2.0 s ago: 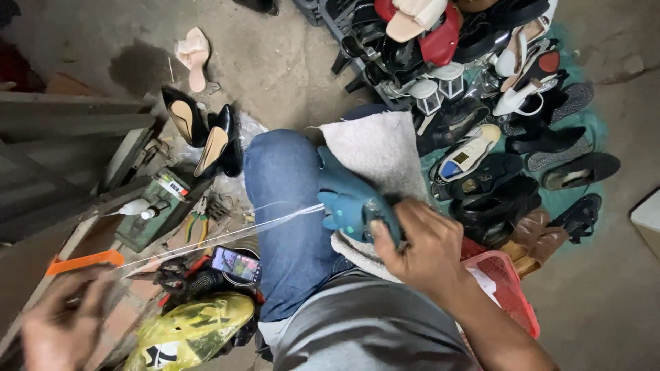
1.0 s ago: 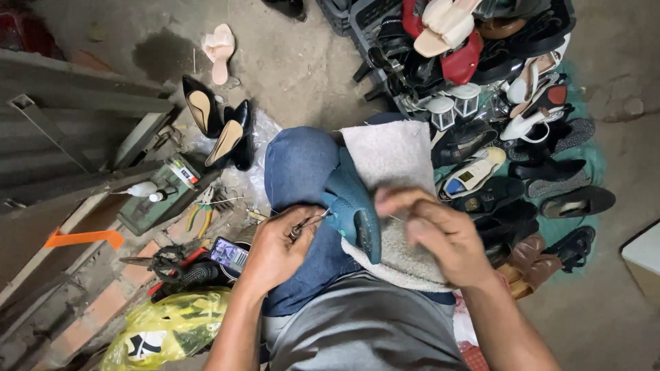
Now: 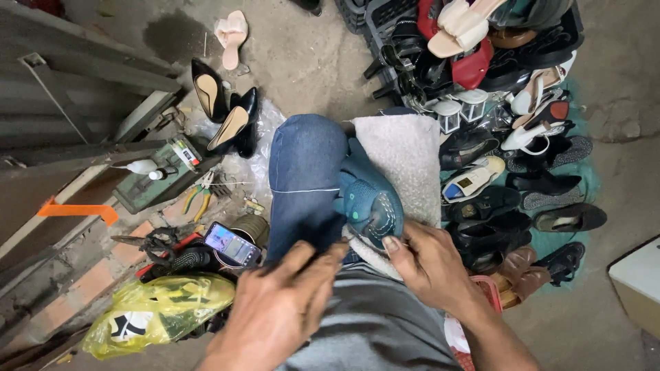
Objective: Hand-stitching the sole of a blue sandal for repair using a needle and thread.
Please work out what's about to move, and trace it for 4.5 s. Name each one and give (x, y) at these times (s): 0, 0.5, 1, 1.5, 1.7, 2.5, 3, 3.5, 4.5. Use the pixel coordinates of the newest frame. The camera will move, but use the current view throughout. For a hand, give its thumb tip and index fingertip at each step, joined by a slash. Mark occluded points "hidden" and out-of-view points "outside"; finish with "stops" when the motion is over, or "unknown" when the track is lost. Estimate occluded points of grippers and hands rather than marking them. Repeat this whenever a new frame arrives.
blue rubber sandal: (367, 196) (361, 196) (348, 192) (355, 190) (359, 188) (361, 194) (363, 198) (358, 209) (353, 207)
stitching awl needle: (312, 264) (320, 237) (321, 230) (325, 209) (321, 209) (328, 209) (335, 214) (320, 226) (313, 228)
white thread: (307, 191) (307, 191) (307, 191) (307, 191) (307, 191) (307, 191) (307, 191) (307, 191) (350, 210)
left hand: (325, 274)/(340, 243) (322, 255)/(329, 218) (321, 246)/(323, 210) (328, 228)/(326, 218) (323, 231)/(325, 238) (327, 225)/(337, 223) (339, 218)/(341, 221) (326, 233)/(327, 225) (315, 232)/(308, 232)
right hand: (392, 243)/(386, 243) (386, 239)/(388, 246) (366, 215)/(382, 182) (373, 211)/(385, 184) (376, 210)/(384, 185) (379, 220)/(387, 192) (375, 232)/(384, 192) (360, 257)/(377, 207) (376, 220)/(368, 210)

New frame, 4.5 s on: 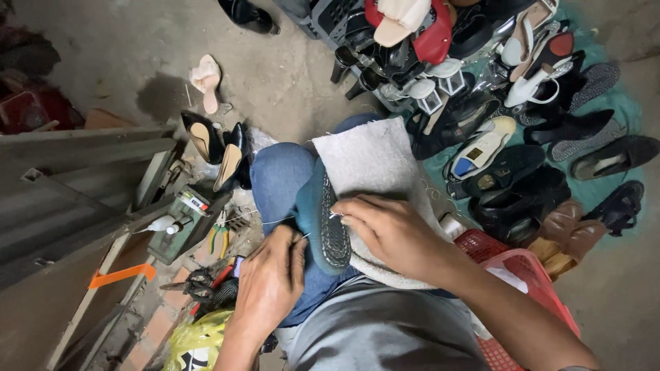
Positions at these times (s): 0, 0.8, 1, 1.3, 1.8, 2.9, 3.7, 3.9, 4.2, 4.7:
blue rubber sandal: (322, 216) (322, 217) (325, 214) (320, 210) (316, 199) (367, 198) (353, 193) (347, 183) (334, 197) (334, 198)
stitching awl needle: (297, 241) (236, 303) (255, 288) (277, 270) (275, 251) (329, 240) (314, 224) (311, 220) (284, 226) (272, 311)
white thread: (334, 214) (277, 266) (297, 255) (317, 243) (279, 206) (279, 235) (271, 235) (318, 209) (304, 214) (254, 241)
left hand: (300, 245)/(291, 247) (277, 296)/(240, 311) (289, 281)/(257, 294) (307, 262)/(284, 273) (298, 243)/(295, 238) (342, 244)/(360, 215) (342, 234)/(350, 219) (332, 220)/(329, 184) (306, 219)/(297, 192) (265, 286)/(261, 274)
right hand: (348, 223)/(339, 215) (356, 223)/(346, 197) (366, 234)/(352, 223) (377, 247)/(365, 231) (335, 267)/(353, 262) (399, 248)/(399, 237) (371, 233)/(372, 225) (365, 231)/(363, 221) (359, 268)/(353, 259) (350, 200)/(305, 169)

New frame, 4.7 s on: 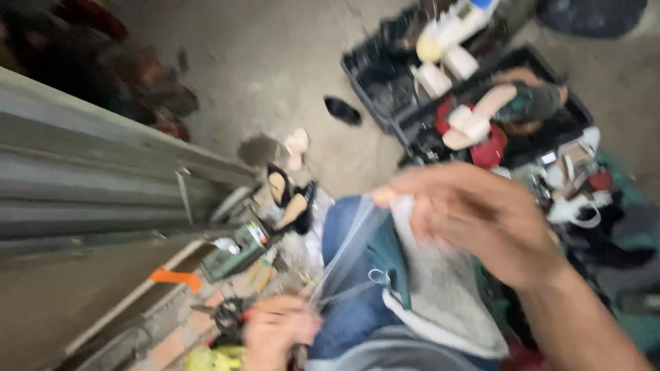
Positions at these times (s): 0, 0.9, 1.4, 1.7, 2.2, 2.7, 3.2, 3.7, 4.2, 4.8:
blue rubber sandal: (388, 256) (388, 256) (387, 250) (391, 250) (398, 247) (396, 249) (394, 249) (396, 249) (390, 249) (387, 256)
stitching awl needle: (300, 348) (364, 308) (366, 319) (358, 317) (358, 293) (365, 279) (362, 286) (371, 286) (367, 283) (374, 276)
white thread: (345, 253) (450, 261) (329, 286) (345, 265) stops
left hand: (299, 322)/(299, 309) (379, 309)/(392, 295) (376, 321)/(392, 297) (368, 314)/(381, 296) (362, 310)/(374, 281) (366, 295)/(374, 267) (363, 304)/(372, 268) (369, 303)/(380, 268) (364, 301)/(373, 270) (367, 285)/(376, 274)
right hand: (438, 227)/(418, 200) (548, 288)/(534, 295) (404, 312)/(420, 282) (408, 305)/(430, 311) (421, 289)/(413, 288) (419, 290)/(415, 287) (411, 294)/(413, 292) (417, 291)/(424, 295) (404, 283)/(410, 277) (397, 294)/(408, 283)

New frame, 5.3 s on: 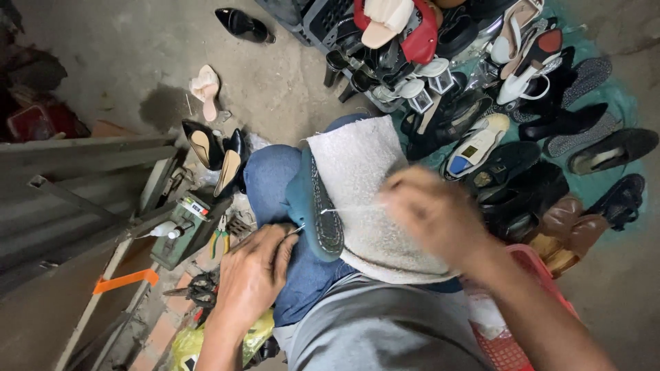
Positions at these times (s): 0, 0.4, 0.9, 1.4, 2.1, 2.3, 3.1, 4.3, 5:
blue rubber sandal: (313, 204) (313, 204) (312, 203) (313, 205) (315, 210) (313, 214) (313, 199) (315, 189) (319, 190)
stitching awl needle: (289, 234) (281, 241) (292, 237) (294, 239) (289, 250) (289, 257) (277, 267) (299, 229) (301, 220)
white thread: (349, 208) (325, 210) (323, 210) (325, 213) (324, 218) (320, 221) (302, 235) (304, 216) (313, 214)
left hand: (292, 240)/(287, 235) (296, 233)/(286, 242) (301, 232)/(291, 241) (307, 240)/(291, 242) (307, 249)/(293, 255) (307, 251)/(291, 270) (299, 260)/(287, 281) (312, 243)/(307, 225) (306, 223)/(302, 205)
right hand: (385, 203)/(389, 194) (340, 216)/(340, 205) (339, 215)/(329, 204) (346, 226)/(333, 212) (350, 230)/(331, 219) (342, 238)/(323, 226) (370, 241)/(358, 244) (346, 241)/(327, 192) (342, 242)/(332, 190)

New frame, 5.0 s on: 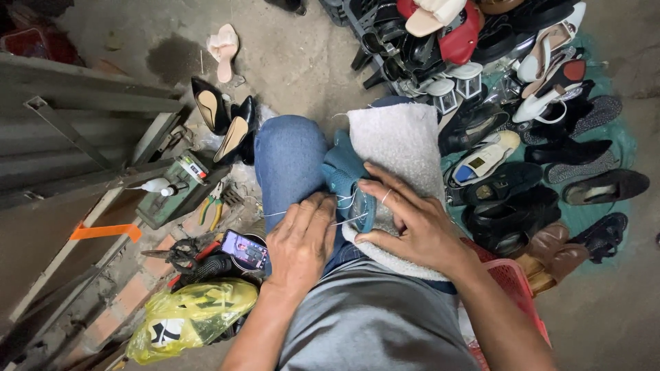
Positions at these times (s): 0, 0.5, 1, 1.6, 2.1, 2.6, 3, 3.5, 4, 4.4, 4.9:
blue rubber sandal: (350, 183) (357, 184) (350, 173) (350, 173) (350, 173) (350, 173) (359, 175) (365, 172) (361, 174) stops
stitching awl needle: (326, 210) (181, 302) (149, 234) (319, 239) (322, 241) (347, 245) (335, 243) (343, 212) stops
white thread: (345, 206) (291, 245) (292, 209) (350, 198) (352, 199) (363, 201) (355, 211) (308, 203) stops
left hand: (330, 214)/(331, 196) (206, 305)/(210, 301) (158, 241)/(152, 245) (328, 242)/(345, 212) (329, 242)/(347, 212) (346, 247)/(366, 211) (338, 244)/(356, 212) (343, 237)/(347, 202) (333, 243)/(351, 204) (332, 237)/(349, 203) (335, 225)/(354, 203)
right hand: (362, 239)/(363, 186) (376, 240)/(372, 185) (458, 170)/(469, 192) (408, 184)/(411, 175) (414, 184)/(415, 179) (396, 225)/(393, 181) (389, 225)/(406, 224) (386, 198)/(400, 197) (382, 204)/(393, 205) (383, 204)/(392, 204) (380, 215)/(390, 208)

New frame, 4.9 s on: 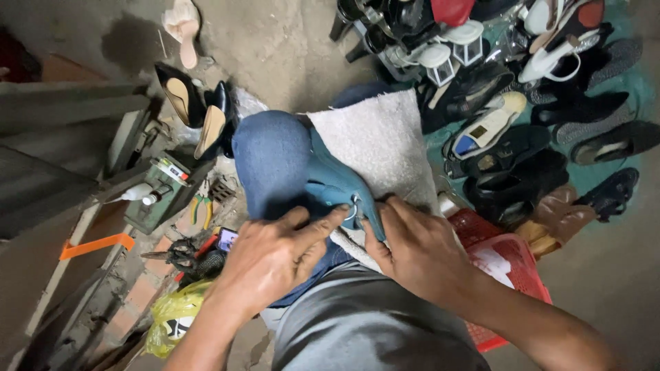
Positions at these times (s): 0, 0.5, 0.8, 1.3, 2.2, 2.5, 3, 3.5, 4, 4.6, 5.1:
blue rubber sandal: (340, 183) (342, 189) (319, 203) (319, 203) (319, 203) (319, 203) (316, 186) (322, 183) (330, 181) (349, 175) (349, 175)
stitching awl needle: (330, 224) (332, 220) (293, 228) (293, 237) (266, 260) (268, 256) (282, 255) (306, 235) (310, 226) (107, 283) (304, 235)
white thread: (352, 209) (345, 207) (341, 206) (345, 240) (310, 229) (310, 222) (322, 214) (325, 218) (325, 212) (280, 225) (276, 177)
left hand: (322, 239)/(341, 211) (331, 234)/(353, 208) (290, 237)/(286, 229) (308, 240)/(288, 236) (294, 255)/(267, 273) (292, 244)/(286, 264) (320, 247)/(296, 236) (315, 239)/(307, 253) (318, 236)/(316, 222) (123, 282)/(114, 289) (314, 230)/(292, 187)
right hand: (371, 222)/(382, 215) (364, 234)/(380, 218) (437, 187)/(444, 174) (381, 276)/(370, 275) (391, 244)/(371, 238) (414, 274)/(394, 251) (356, 242)/(336, 185) (356, 239)/(339, 191) (358, 240)/(345, 187) (398, 227)/(395, 161) (440, 160)/(457, 143)

